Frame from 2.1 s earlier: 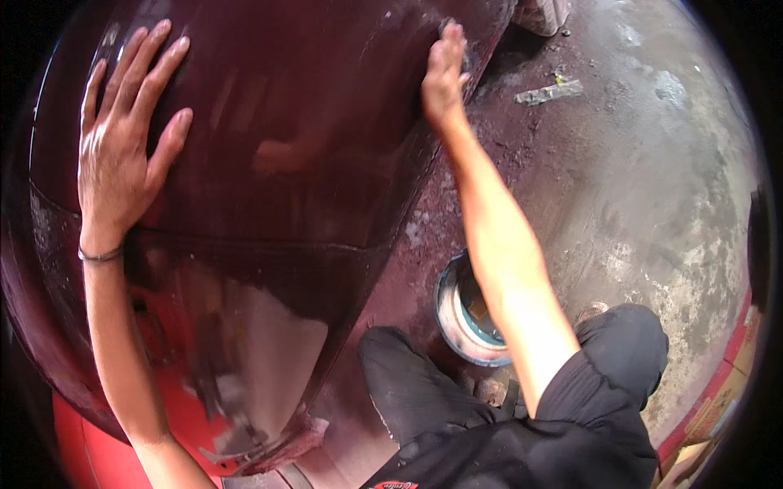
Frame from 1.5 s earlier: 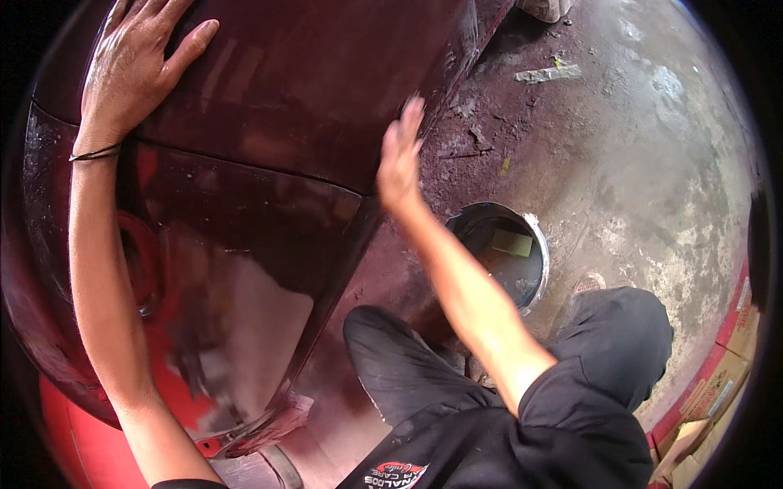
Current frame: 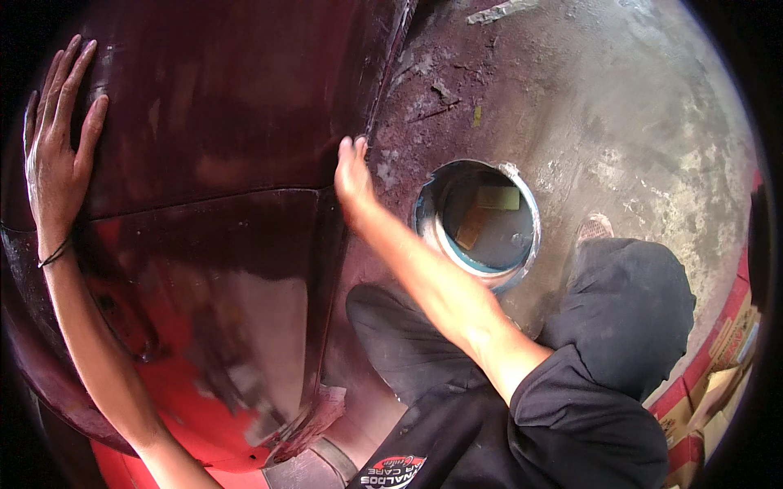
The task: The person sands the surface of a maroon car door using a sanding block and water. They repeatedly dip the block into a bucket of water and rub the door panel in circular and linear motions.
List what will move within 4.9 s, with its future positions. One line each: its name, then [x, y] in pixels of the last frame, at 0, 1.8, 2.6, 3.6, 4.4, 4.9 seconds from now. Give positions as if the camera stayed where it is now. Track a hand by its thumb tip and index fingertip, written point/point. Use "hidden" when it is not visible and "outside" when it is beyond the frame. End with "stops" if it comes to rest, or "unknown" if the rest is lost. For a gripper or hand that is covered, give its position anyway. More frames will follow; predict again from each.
sanding block wrapped in sandpaper: hidden [326, 38] [209, 156] [286, 88] outside [271, 26]
right hand: [335, 152]/[351, 153] [316, 62]/[334, 22] [221, 172]/[199, 132] [282, 112]/[283, 66] [215, 32]/outside [266, 69]/[275, 21]

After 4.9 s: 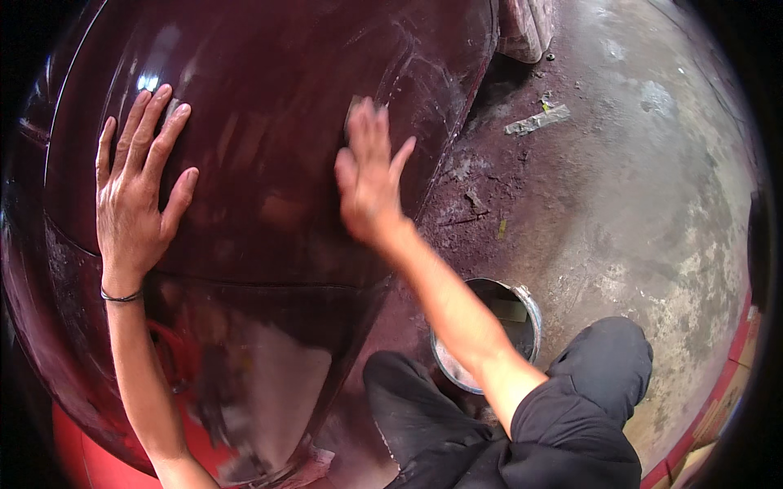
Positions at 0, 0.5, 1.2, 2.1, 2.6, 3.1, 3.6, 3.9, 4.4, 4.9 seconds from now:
sanding block wrapped in sandpaper: [358, 116] [377, 140] [381, 174] [396, 200] [426, 108] [437, 104] [456, 99] [410, 203] [410, 241] [509, 314]
left hand: [181, 161]/[186, 101] [182, 163]/[186, 103] [181, 159]/[185, 98] [182, 158]/[185, 99] [174, 166]/[177, 107] [173, 162]/[177, 103] [178, 159]/[182, 103] [173, 164]/[179, 109] [197, 150]/[186, 106] [498, 325]/[497, 322]
right hand: [346, 159]/[363, 112] [361, 175]/[383, 133] [371, 190]/[390, 150] [384, 209]/[406, 175] [413, 123]/[430, 96] [438, 111]/[447, 95] [452, 108]/[461, 96] [406, 209]/[421, 184] [403, 256]/[410, 238] [503, 295]/[517, 295]

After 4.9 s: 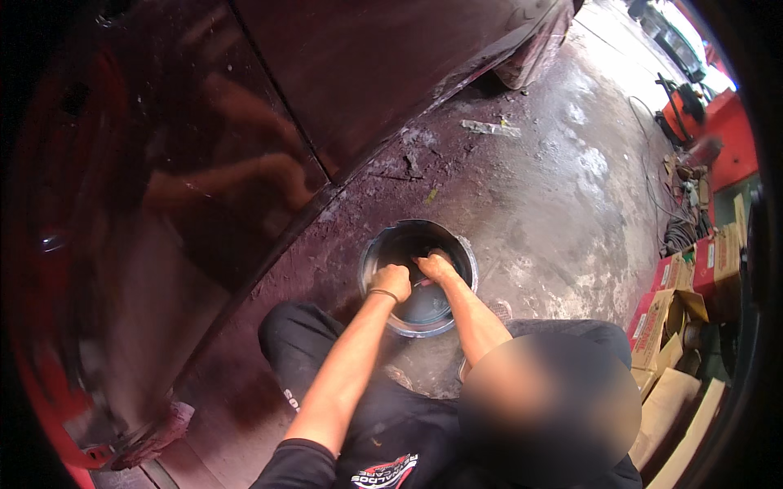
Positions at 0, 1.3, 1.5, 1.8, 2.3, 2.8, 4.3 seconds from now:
sanding block wrapped in sandpaper: [422, 276] [425, 261] [454, 249] [445, 166] outside hidden outside
left hand: [413, 283]/[409, 281] [430, 273]/[422, 266] [439, 265]/[435, 247] [408, 104]/[419, 75] unknown
right hand: [419, 257]/[429, 263] [425, 250]/[420, 258] [452, 225]/[435, 232] [498, 87]/[492, 89] unknown

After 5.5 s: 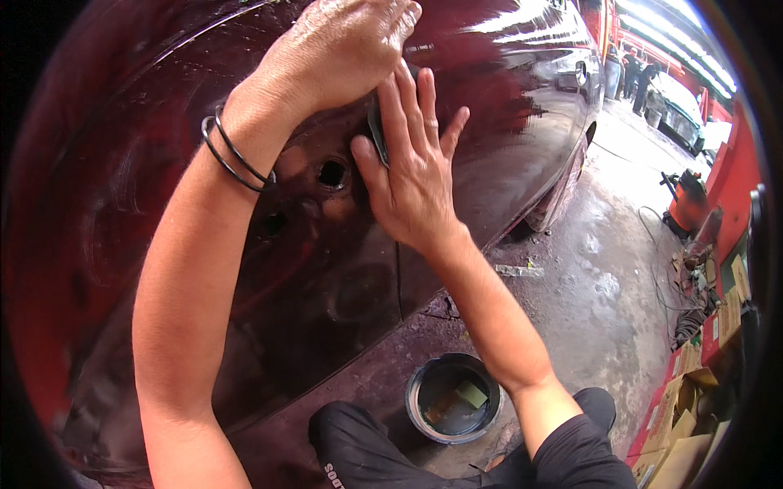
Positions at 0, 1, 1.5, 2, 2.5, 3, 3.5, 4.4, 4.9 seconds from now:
sanding block wrapped in sandpaper: [384, 122] [490, 80] [485, 92] [408, 187] [414, 223] [389, 186] [498, 94] [541, 71] [549, 96]
left hand: [403, 8]/outside [426, 25]/[441, 1] [433, 36]/[445, 12] [434, 32]/[433, 4] [429, 30]/[426, 16] [412, 39]/[415, 29] [445, 39]/[424, 20] [424, 76]/[445, 35] [415, 76]/[442, 34]
right hand: [356, 160]/[381, 90] [458, 105]/[474, 70] [447, 107]/[471, 73] [393, 220]/[413, 167] [405, 241]/[414, 189] [386, 220]/[402, 160] [464, 104]/[484, 67] [516, 73]/[532, 55] [523, 104]/[534, 88]

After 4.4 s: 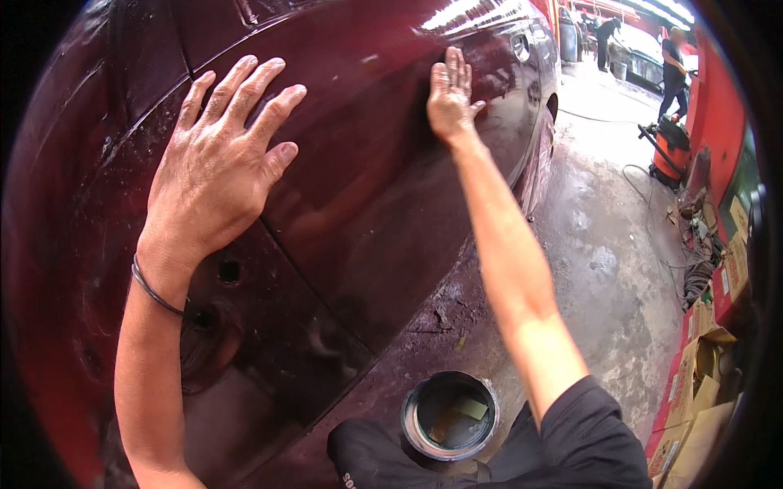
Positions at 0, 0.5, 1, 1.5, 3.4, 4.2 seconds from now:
sanding block wrapped in sandpaper: [448, 71] [466, 94] [451, 123] [407, 187] [310, 221] [421, 160]
left hand: [284, 145]/[295, 89] [276, 147]/[292, 91] [259, 147]/[278, 91] [255, 153]/[278, 95] [262, 157]/[280, 97] [263, 153]/[278, 89]
right hand: [419, 82]/[435, 56] [438, 112]/[448, 89] [415, 150]/[431, 121] [381, 228]/[392, 194] [293, 268]/[301, 218] [401, 179]/[423, 152]

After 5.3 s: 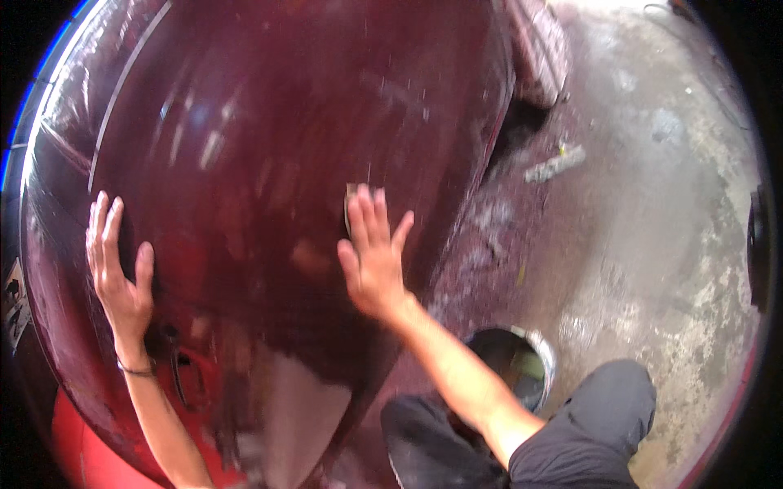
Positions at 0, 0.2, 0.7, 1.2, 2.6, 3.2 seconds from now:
sanding block wrapped in sandpaper: [355, 208] [397, 112] [415, 98] [410, 127] [407, 178] [360, 172]
right hand: [340, 246]/[355, 200] [383, 137]/[400, 102] [402, 118]/[419, 91] [394, 148]/[414, 117] [394, 205]/[412, 168] [352, 208]/[362, 163]

